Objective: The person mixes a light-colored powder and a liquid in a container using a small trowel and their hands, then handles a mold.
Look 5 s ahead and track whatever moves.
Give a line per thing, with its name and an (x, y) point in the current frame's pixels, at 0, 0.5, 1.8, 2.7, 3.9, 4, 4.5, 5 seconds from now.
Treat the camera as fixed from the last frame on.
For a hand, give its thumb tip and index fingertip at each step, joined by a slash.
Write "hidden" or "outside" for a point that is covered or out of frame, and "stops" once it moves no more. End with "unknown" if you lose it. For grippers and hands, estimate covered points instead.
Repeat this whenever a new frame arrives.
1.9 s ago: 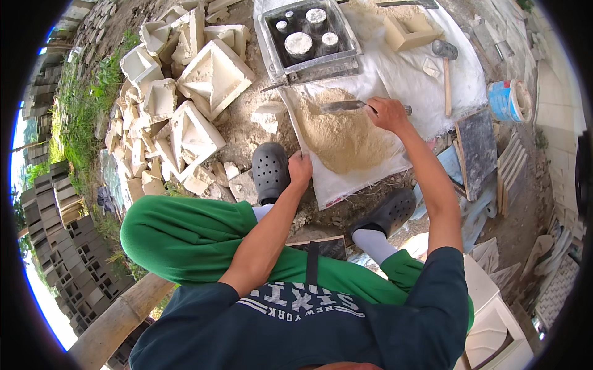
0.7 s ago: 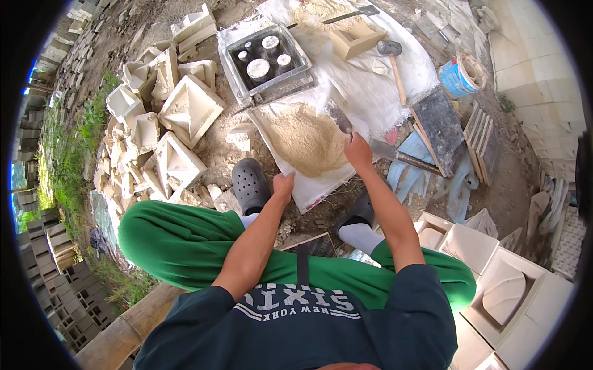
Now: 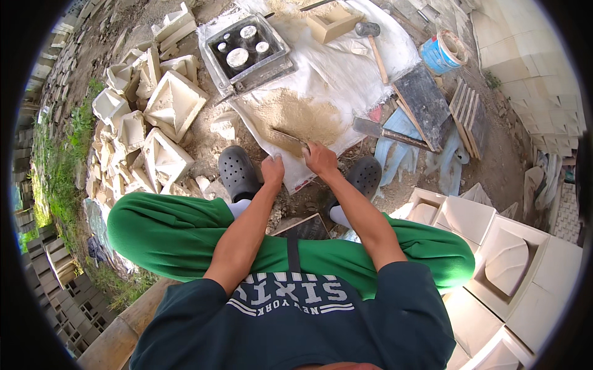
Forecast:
small metal trowel: (294, 140) (302, 125) (323, 134) stops
translucent plastic jar: (452, 47) (452, 47) (451, 48) (457, 43) stops
left hand: (280, 156)/(279, 160) (281, 154)/(281, 154) (258, 152)/(240, 143) (252, 153)/(237, 145) stops
right hand: (305, 148)/(311, 148) (311, 136)/(317, 138) (458, 55)/(460, 60) (470, 48)/(474, 49) (476, 48)/(481, 47) (476, 48)/(481, 46) (476, 48)/(479, 48) (474, 51)/(477, 48)

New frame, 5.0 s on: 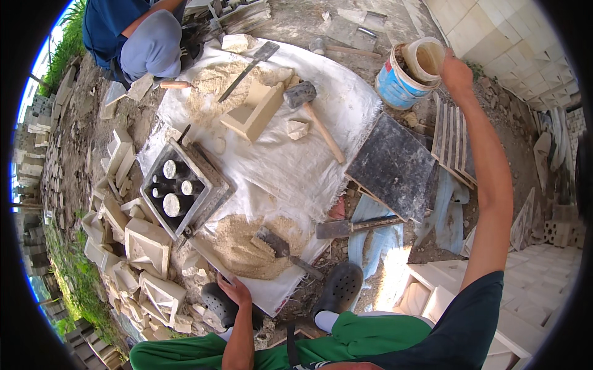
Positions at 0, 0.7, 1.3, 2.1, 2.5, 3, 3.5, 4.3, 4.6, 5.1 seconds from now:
translucent plastic jar: (424, 59) (437, 57) (391, 81) (223, 289) (208, 307) (185, 301) (246, 306) (430, 62) (406, 86) (406, 86)
white woven sack: (269, 216) (266, 215) (268, 217) (266, 233) (288, 255) (275, 237) (263, 221) (270, 221) (261, 224) (268, 222)
left hand: (230, 275)/(218, 272) (230, 275)/(221, 272) (240, 267)/(241, 265) (243, 265)/(246, 259) (242, 264)/(248, 260) (243, 264)/(251, 261) (240, 267)/(245, 264) (236, 275)/(243, 278) (237, 274)/(242, 274) (244, 266)/(248, 263)
right hand: (446, 61)/(448, 54) (456, 55)/(456, 65) (436, 87)/(438, 79) (267, 248)/(270, 231) (248, 263)/(246, 244) (217, 254)/(215, 236) (298, 258)/(300, 240) (445, 64)/(445, 69) (363, 130)/(367, 130) (294, 267)/(306, 255)

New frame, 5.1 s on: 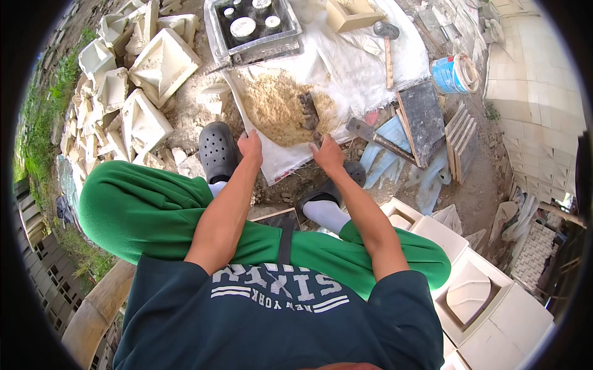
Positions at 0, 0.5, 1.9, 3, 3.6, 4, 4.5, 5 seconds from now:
small metal trowel: (311, 120) (311, 119) (332, 122) (301, 117) (295, 116) (295, 116) (312, 132) (338, 120)
white woven sack: (306, 97) (306, 97) (289, 98) (289, 98) (289, 98) (289, 98) (289, 98) (290, 103)
left hand: (253, 129)/(254, 130) (254, 127)/(247, 127) (198, 110)/(213, 84) (204, 115)/(218, 85) (205, 112)/(220, 84) (204, 117)/(214, 94) (256, 121)/(249, 117) (260, 141)/(245, 134)
right hand: (308, 147)/(322, 143) (315, 147)/(328, 140) (326, 139)/(333, 144) (307, 139)/(315, 140) (301, 135)/(311, 135) (301, 136)/(311, 137) (307, 146)/(310, 155) (338, 138)/(351, 149)

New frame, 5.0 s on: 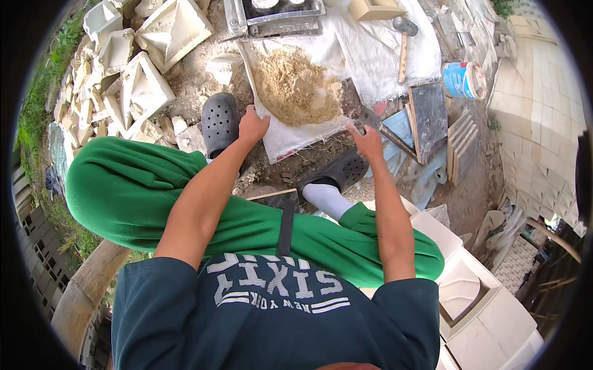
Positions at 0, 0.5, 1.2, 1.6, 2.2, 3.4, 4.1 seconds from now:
small metal trowel: (353, 107) (357, 121) (337, 95) (311, 108) (339, 130) (316, 109) (300, 101)
left hand: (268, 118)/(253, 109) (290, 136)/(289, 116) (267, 114)/(251, 99) (266, 112)/(259, 109) (275, 122)/(271, 122) (275, 112)/(269, 115) (267, 105)/(269, 105)
right hand: (349, 124)/(358, 138) (369, 132)/(376, 131) (338, 115)/(351, 111) (313, 123)/(324, 114) (350, 136)/(356, 138) (313, 116)/(319, 122) (303, 125)/(309, 123)

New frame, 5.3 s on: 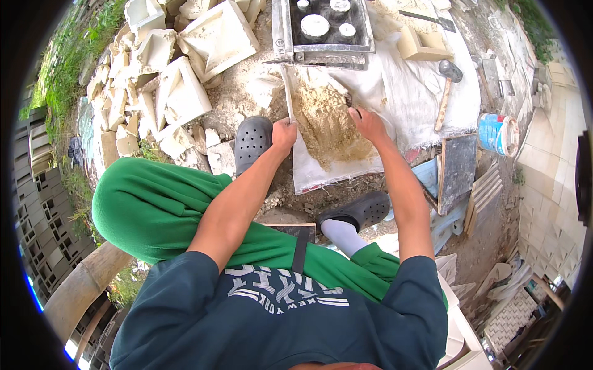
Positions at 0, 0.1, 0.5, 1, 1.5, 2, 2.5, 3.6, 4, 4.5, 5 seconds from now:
small metal trowel: (341, 94) (334, 96) (326, 121) (310, 125) (313, 126) (336, 125) (371, 157) (368, 132) (330, 115) (347, 93) (361, 104)
left hand: (295, 123)/(295, 124) (294, 124)/(297, 125) (295, 121)/(298, 121) (294, 121)/(295, 116) (297, 121)/(297, 115) (298, 119)/(297, 115) (299, 127)/(296, 126) (299, 139)/(298, 139) (299, 137)/(297, 140) (297, 118)/(295, 118) (295, 112)/(293, 119)
right hand: (353, 110)/(358, 109) (342, 115)/(350, 114) (328, 146)/(338, 142) (313, 155)/(321, 153) (313, 157)/(322, 158) (329, 149)/(337, 150) (354, 167)/(352, 170) (359, 150)/(357, 154) (325, 139)/(331, 140) (352, 120)/(360, 118) (367, 125)/(374, 122)

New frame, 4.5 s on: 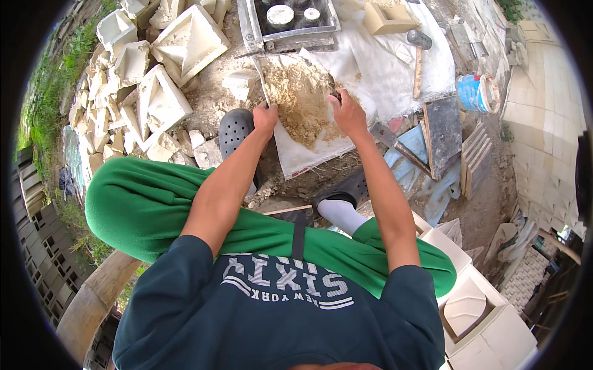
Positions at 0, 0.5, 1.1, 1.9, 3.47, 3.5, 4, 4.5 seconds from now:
small metal trowel: (322, 72) (337, 81) (294, 73) (350, 115) (365, 125) (368, 125) (361, 141) (331, 130)
left hand: (277, 106)/(274, 107) (274, 99)/(273, 107) (277, 115)/(281, 126) (281, 116)/(286, 123) (298, 151)/(293, 150) (298, 153)/(294, 152) (295, 153)/(289, 152) (304, 147)/(293, 147)
right hand: (330, 97)/(339, 95) (347, 99)/(353, 96) (314, 76)/(316, 72) (356, 135)/(361, 138) (369, 141)/(370, 150) (374, 140)/(379, 146) (373, 148)/(379, 153) (334, 134)/(341, 140)

